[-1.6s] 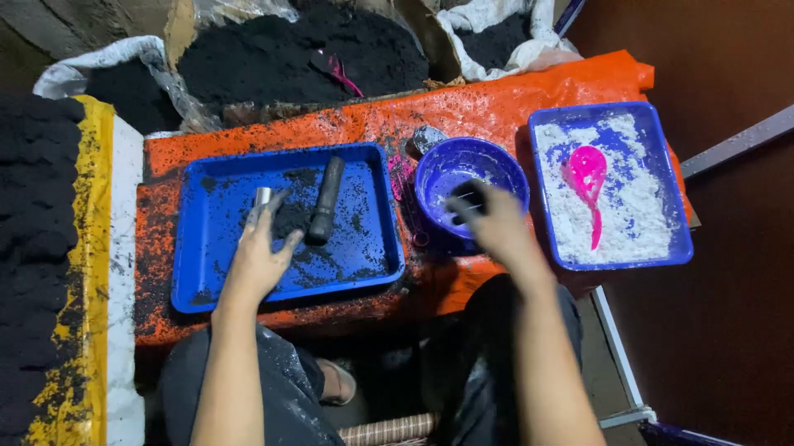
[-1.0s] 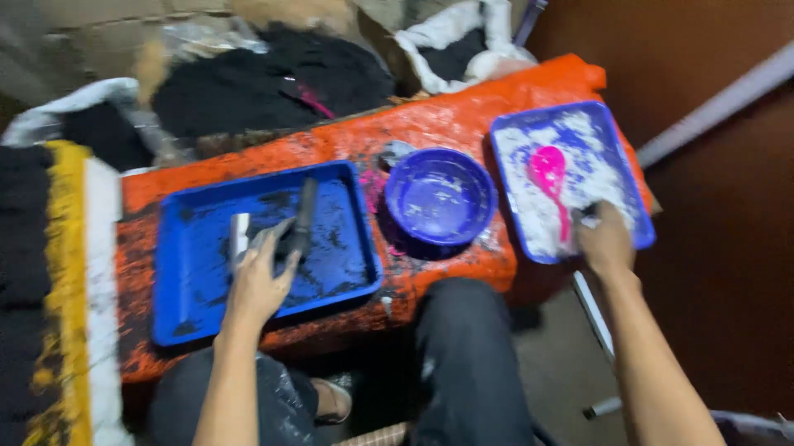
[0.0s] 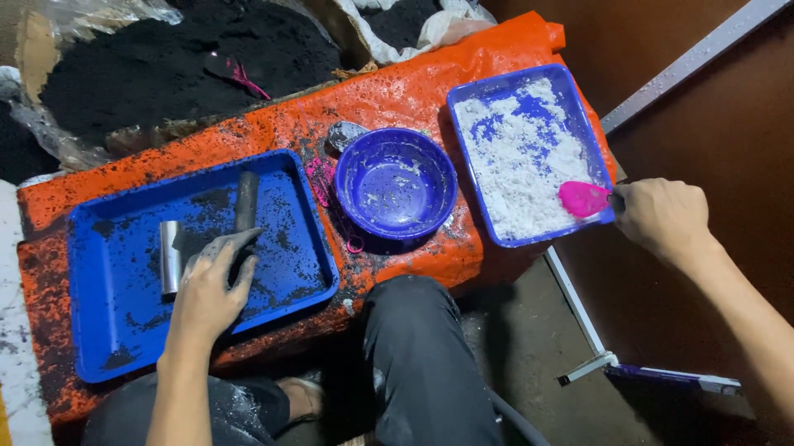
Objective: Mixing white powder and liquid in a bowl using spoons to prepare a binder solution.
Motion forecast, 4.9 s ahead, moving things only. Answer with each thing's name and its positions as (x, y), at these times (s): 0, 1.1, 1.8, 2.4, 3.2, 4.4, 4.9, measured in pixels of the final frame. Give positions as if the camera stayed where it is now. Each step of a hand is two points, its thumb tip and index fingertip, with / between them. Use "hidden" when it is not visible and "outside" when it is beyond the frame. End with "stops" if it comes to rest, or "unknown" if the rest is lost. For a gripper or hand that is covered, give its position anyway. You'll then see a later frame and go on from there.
pink plastic scoop: (598, 199) (532, 194) (527, 197) (519, 210) (449, 166) (525, 210) (540, 226)
left hand: (253, 263)/(257, 230) (245, 258)/(229, 235) (245, 260)/(234, 237) (250, 261)/(236, 238) (241, 260)/(240, 232) (242, 263)/(243, 230) (269, 261)/(263, 227)
right hand: (622, 196)/(634, 216) (546, 209)/(539, 202) (538, 212)/(531, 203) (528, 216)/(529, 212) (479, 187)/(475, 169) (564, 232)/(545, 200) (580, 271)/(561, 220)

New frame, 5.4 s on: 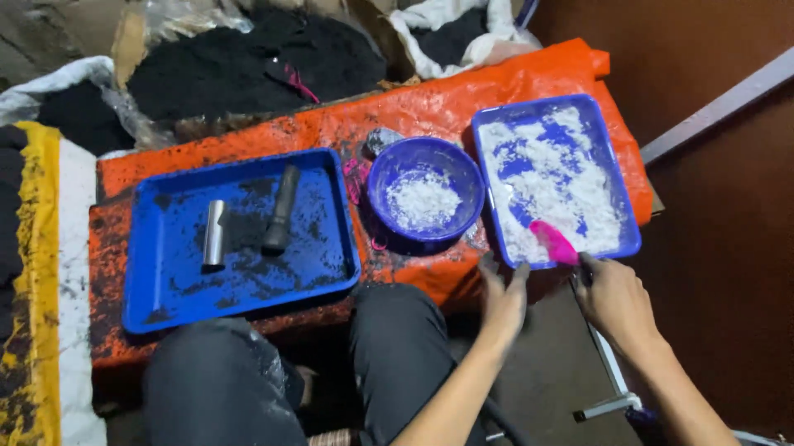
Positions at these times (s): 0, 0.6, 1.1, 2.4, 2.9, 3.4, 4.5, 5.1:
pink plastic scoop: (562, 250) (553, 255) (555, 259) (540, 263) (543, 260) (545, 202) (517, 203) (589, 205)
blue tray of white powder: (555, 181) (548, 184) (548, 187) (548, 186) (547, 185) (545, 185) (545, 185) (542, 191)
left hand: (524, 266)/(491, 251) (503, 262)/(496, 246) (513, 276)/(509, 254) (514, 271)/(514, 265) (525, 280)/(513, 241) (527, 289)/(514, 242) (507, 262)/(493, 253) (505, 269)/(489, 248)
right hand: (580, 272)/(576, 269) (567, 274)/(564, 286) (571, 278)/(567, 276) (549, 278)/(550, 274) (548, 270)/(553, 266) (555, 216)/(554, 217) (529, 224)/(528, 207) (601, 226)/(609, 216)

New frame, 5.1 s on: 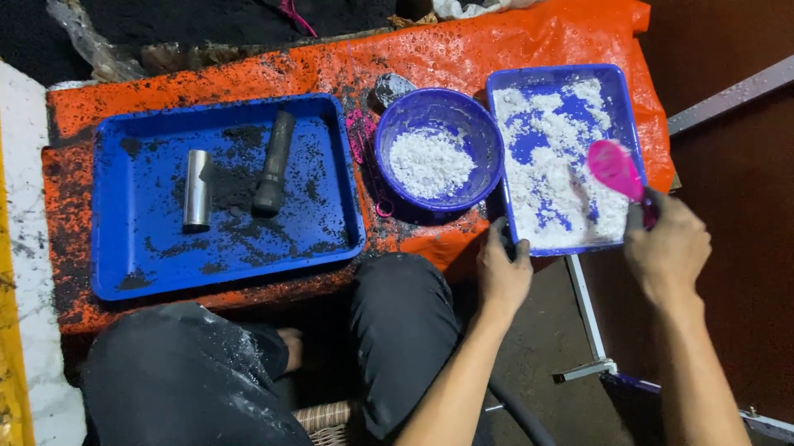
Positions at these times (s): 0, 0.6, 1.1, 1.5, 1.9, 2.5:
pink plastic scoop: (624, 180) (607, 105) (529, 109) (540, 157) (554, 220) (559, 237)
right hand: (635, 205)/(643, 194) (627, 130)/(619, 119) (551, 136)/(538, 109) (567, 185)/(552, 172) (583, 277)/(571, 217) (574, 257)/(577, 241)

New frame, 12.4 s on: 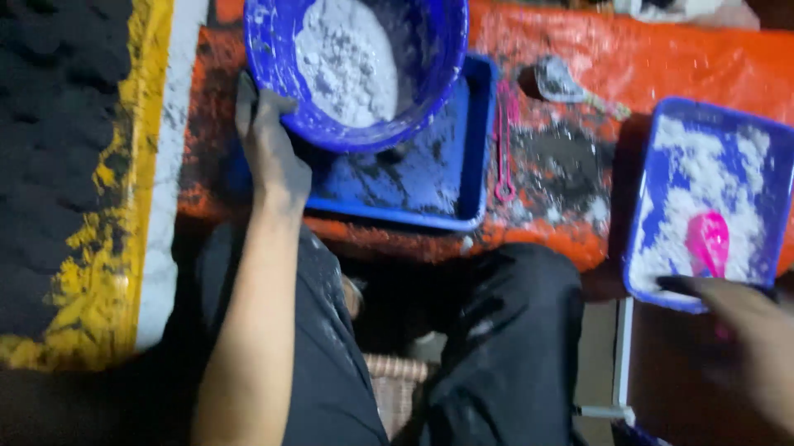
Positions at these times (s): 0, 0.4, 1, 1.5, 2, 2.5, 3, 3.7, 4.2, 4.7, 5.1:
round purple-blue bowl: (356, 56) (302, 18) (329, 30) (402, 82) (420, 75) (401, 72) (355, 55) (419, 128) (434, 143) (430, 144) (425, 139)
stained spoon with patterned handle: (576, 90) (576, 90) (576, 90) (576, 90) (576, 90) (576, 90) (576, 90) (571, 108) (512, 108) (435, 169) (466, 113)
left hand: (299, 106)/(270, 74) (253, 96)/(222, 68) (275, 97)/(248, 73) (340, 105)/(306, 82) (346, 108)/(346, 101) (336, 109)/(334, 98) (282, 92)/(251, 85) (355, 124)/(341, 107) (372, 131)/(366, 122) (375, 125)/(371, 122) (377, 128)/(375, 122)
right hand: (663, 347)/(639, 267) (368, 143)/(360, 104) (517, 146)/(528, 142) (590, 120)/(595, 105) (726, 226)/(737, 234) (668, 170)/(675, 170) (705, 240)/(730, 244) (595, 128)/(599, 118) (539, 153)/(536, 119) (477, 213)/(461, 181) (494, 152)/(479, 123)

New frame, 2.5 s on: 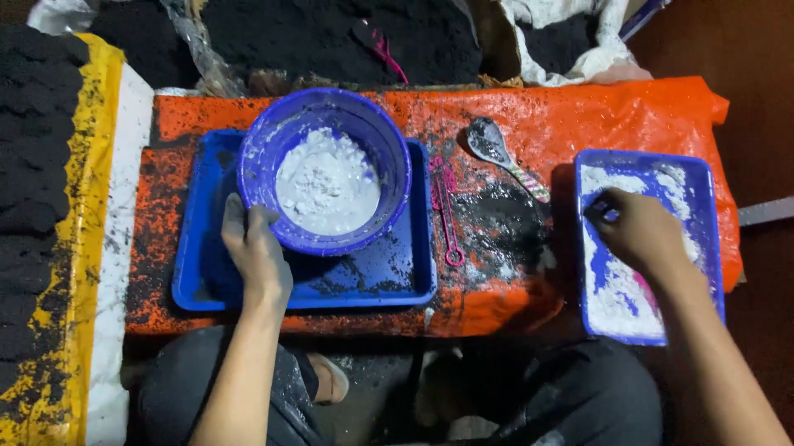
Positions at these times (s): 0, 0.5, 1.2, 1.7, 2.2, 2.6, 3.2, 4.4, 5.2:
round purple-blue bowl: (325, 171) (283, 159) (356, 211) (373, 222) (366, 228) (361, 223) (369, 228) (371, 224) (364, 231)
stained spoon with patterned handle: (505, 159) (505, 159) (501, 164) (437, 184) (377, 248) (397, 193) (395, 268) (408, 188) (388, 271)
left hand: (266, 215)/(265, 204) (212, 207)/(186, 199) (293, 219)/(280, 201) (312, 221)/(307, 211) (310, 219)/(309, 214) (312, 222)/(312, 214) (316, 222)/(315, 216) (320, 219)/(317, 212) (308, 220)/(309, 221)
right hand: (591, 217)/(599, 214) (649, 267)/(673, 267) (526, 180)/(528, 170) (468, 223)/(460, 191) (421, 287)/(403, 256) (427, 227)/(410, 200) (435, 274)/(412, 259) (442, 225)/(419, 194) (414, 308)/(400, 292)

